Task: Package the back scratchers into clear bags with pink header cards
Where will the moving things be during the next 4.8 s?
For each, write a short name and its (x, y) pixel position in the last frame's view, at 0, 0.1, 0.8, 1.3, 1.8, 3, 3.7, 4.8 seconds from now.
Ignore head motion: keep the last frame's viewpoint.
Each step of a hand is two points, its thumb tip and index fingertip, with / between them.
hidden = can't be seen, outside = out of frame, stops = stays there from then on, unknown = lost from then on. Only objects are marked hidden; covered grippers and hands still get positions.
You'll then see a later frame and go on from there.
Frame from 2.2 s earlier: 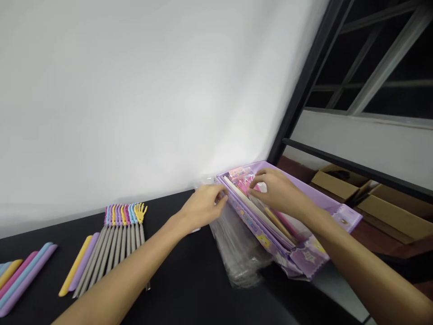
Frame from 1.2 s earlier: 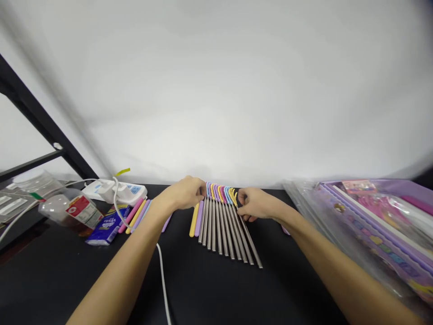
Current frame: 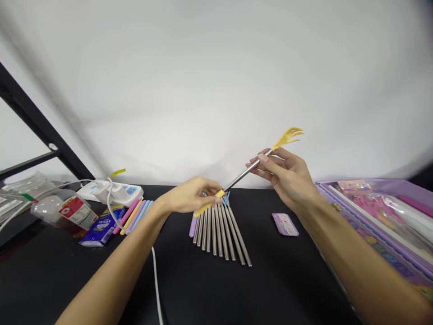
metal back scratcher with yellow claw: (260, 162) (261, 161) (255, 167) (248, 173) (228, 189) (263, 188) (227, 181) (250, 192)
yellow handle sleeve: (208, 204) (208, 200) (213, 196) (197, 193) (183, 190) (168, 176) (121, 159) (175, 180)
left hand: (224, 201)/(230, 201) (225, 196)/(229, 199) (233, 185)/(216, 178) (235, 184)/(225, 180) (228, 191)/(228, 192) (225, 189)/(210, 188) (223, 183)/(219, 185) (216, 185)/(216, 187)
right hand: (261, 156)/(262, 158) (262, 157)/(263, 157) (253, 167)/(255, 165) (245, 173)/(244, 172) (245, 188)/(243, 184) (275, 193)/(289, 204) (284, 197)/(305, 211) (281, 196)/(291, 201)

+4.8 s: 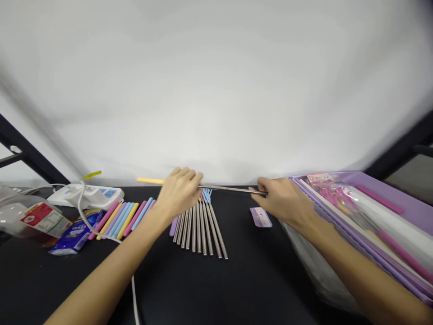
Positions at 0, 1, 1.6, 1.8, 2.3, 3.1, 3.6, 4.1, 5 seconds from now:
metal back scratcher with yellow claw: (227, 189) (229, 197) (226, 186) (223, 188) (204, 179) (198, 176) (203, 179) (227, 187) (236, 195)
yellow handle sleeve: (152, 181) (209, 196) (159, 183) (160, 190) (102, 167) (79, 154) (113, 164) (172, 182) (216, 193)
left hand: (196, 184)/(196, 186) (201, 195)/(202, 199) (190, 185)/(190, 190) (199, 185)/(200, 189) (194, 177)/(193, 181) (199, 179)/(196, 179) (198, 182)/(200, 178) (200, 188)/(204, 185) (205, 190)/(207, 191)
right hand: (256, 191)/(264, 196) (230, 196)/(233, 199) (233, 190)/(248, 194) (236, 187)/(255, 193) (257, 181)/(272, 196) (267, 187)/(281, 199) (255, 181)/(263, 196) (250, 182)/(258, 195) (234, 189)/(246, 196)

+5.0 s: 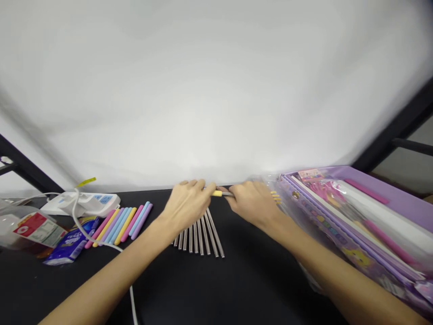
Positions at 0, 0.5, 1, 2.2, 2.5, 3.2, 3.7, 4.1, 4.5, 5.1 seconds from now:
metal back scratcher with yellow claw: (230, 194) (213, 177) (202, 175) (219, 174) (221, 182) (228, 188) (225, 196) (233, 199) (241, 206) (236, 199)
yellow handle sleeve: (210, 193) (124, 165) (92, 162) (138, 173) (158, 181) (193, 188) (202, 194) (217, 203) (224, 209) (219, 203)
left hand: (200, 191)/(201, 192) (185, 177)/(183, 176) (187, 178)/(188, 175) (188, 179)/(192, 175) (197, 186)/(204, 175) (209, 192)/(210, 188) (209, 194)/(208, 198) (224, 204)/(222, 205) (232, 209)/(231, 208) (226, 203)/(225, 200)
right hand: (228, 189)/(241, 195) (244, 181)/(261, 195) (264, 181)/(275, 191) (254, 176)/(266, 184) (249, 181)/(257, 186) (230, 190)/(241, 196) (240, 195)/(248, 205) (287, 191)/(283, 189) (300, 210)/(292, 206) (302, 201)/(297, 202)

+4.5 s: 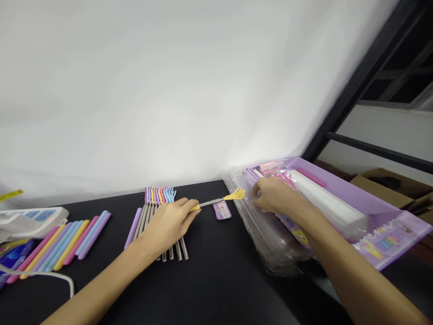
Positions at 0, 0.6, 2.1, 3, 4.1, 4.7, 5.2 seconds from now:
metal back scratcher with yellow claw: (206, 204) (200, 198) (151, 199) (156, 193) (171, 188) (175, 188) (181, 187)
yellow handle sleeve: (189, 209) (184, 204) (128, 200) (133, 201) (152, 200) (155, 202) (158, 203)
clear plastic bag: hidden (259, 214) (205, 149) (208, 144) (207, 156) (207, 166) (213, 160)
left hand: (197, 209)/(197, 207) (190, 203)/(191, 201) (138, 203)/(139, 205) (146, 203)/(145, 202) (167, 199)/(172, 188) (171, 194)/(169, 194) (175, 201)/(177, 197)
right hand: (260, 202)/(254, 199) (260, 193)/(256, 195) (196, 169)/(196, 178) (193, 172)/(195, 178) (186, 174)/(187, 179) (186, 174)/(186, 176) (185, 175)/(184, 180)

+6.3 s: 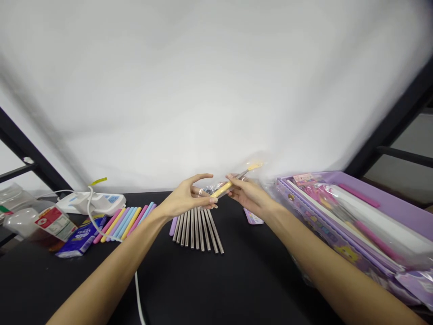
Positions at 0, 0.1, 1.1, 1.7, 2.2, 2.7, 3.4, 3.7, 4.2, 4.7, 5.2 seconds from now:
metal back scratcher with yellow claw: (235, 180) (237, 181) (240, 177) (236, 183) (239, 186) (246, 176) (247, 177) (244, 175) (236, 198) (232, 237) (232, 255)
yellow handle sleeve: (221, 190) (222, 192) (230, 202) (232, 205) (234, 207) (232, 196) (240, 196) (234, 193) (237, 222) (243, 266) (238, 283)
clear plastic bag: (238, 177) (237, 178) (246, 163) (240, 170) (241, 177) (247, 171) (246, 179) (244, 174) (233, 202) (230, 237) (229, 252)
left hand: (218, 202)/(215, 179) (217, 203)/(216, 178) (231, 219)/(232, 202) (236, 204)/(238, 204) (236, 207)/(238, 210) (231, 215)/(233, 193) (230, 220)/(237, 210) (232, 198)/(225, 195) (222, 190)/(220, 189) (220, 192)/(217, 175) (230, 213)/(228, 189)
right hand: (228, 175)/(228, 179) (229, 175)/(228, 178) (238, 155)/(237, 168) (231, 165)/(229, 177) (232, 170)/(231, 180) (247, 154)/(246, 162) (243, 171)/(241, 167) (240, 168)/(241, 165) (230, 195)/(228, 192) (226, 227)/(233, 229) (262, 229)/(252, 210)

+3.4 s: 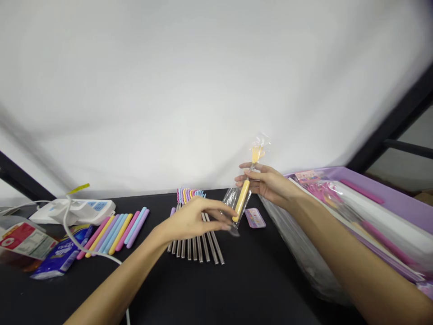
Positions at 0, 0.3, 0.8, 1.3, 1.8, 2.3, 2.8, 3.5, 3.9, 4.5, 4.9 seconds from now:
metal back scratcher with yellow claw: (248, 179) (245, 176) (236, 202) (233, 249) (233, 268) (236, 271) (235, 271) (229, 269) (224, 267) stops
yellow handle sleeve: (241, 200) (235, 196) (238, 230) (248, 284) (242, 302) (244, 304) (244, 304) (236, 302) (231, 300) (226, 301) (227, 303)
clear plastic bag: (247, 181) (244, 175) (233, 207) (231, 249) (230, 264) (233, 265) (232, 265) (226, 264) (222, 263) stops
pink header card: (255, 218) (255, 218) (255, 218) (255, 218) (255, 218) (254, 216) (253, 214) (236, 220) (234, 223) (233, 200) (232, 201)
left hand: (231, 230)/(239, 217) (232, 204)/(224, 199) (221, 194)/(219, 191) (219, 197)/(215, 177) (230, 219)/(227, 191) (232, 222)/(230, 194) (231, 222)/(231, 194) (227, 220)/(226, 192) (223, 219)/(222, 191) (223, 220)/(223, 192) (223, 220)/(224, 194)
right hand: (243, 171)/(241, 166) (240, 168)/(241, 164) (229, 200)/(227, 196) (226, 238)/(234, 238) (265, 232)/(253, 211) (266, 228)/(251, 206) (264, 222)/(252, 207) (252, 216)/(245, 208) (245, 231)/(232, 216) (234, 198)/(233, 204) (233, 199)/(234, 206)

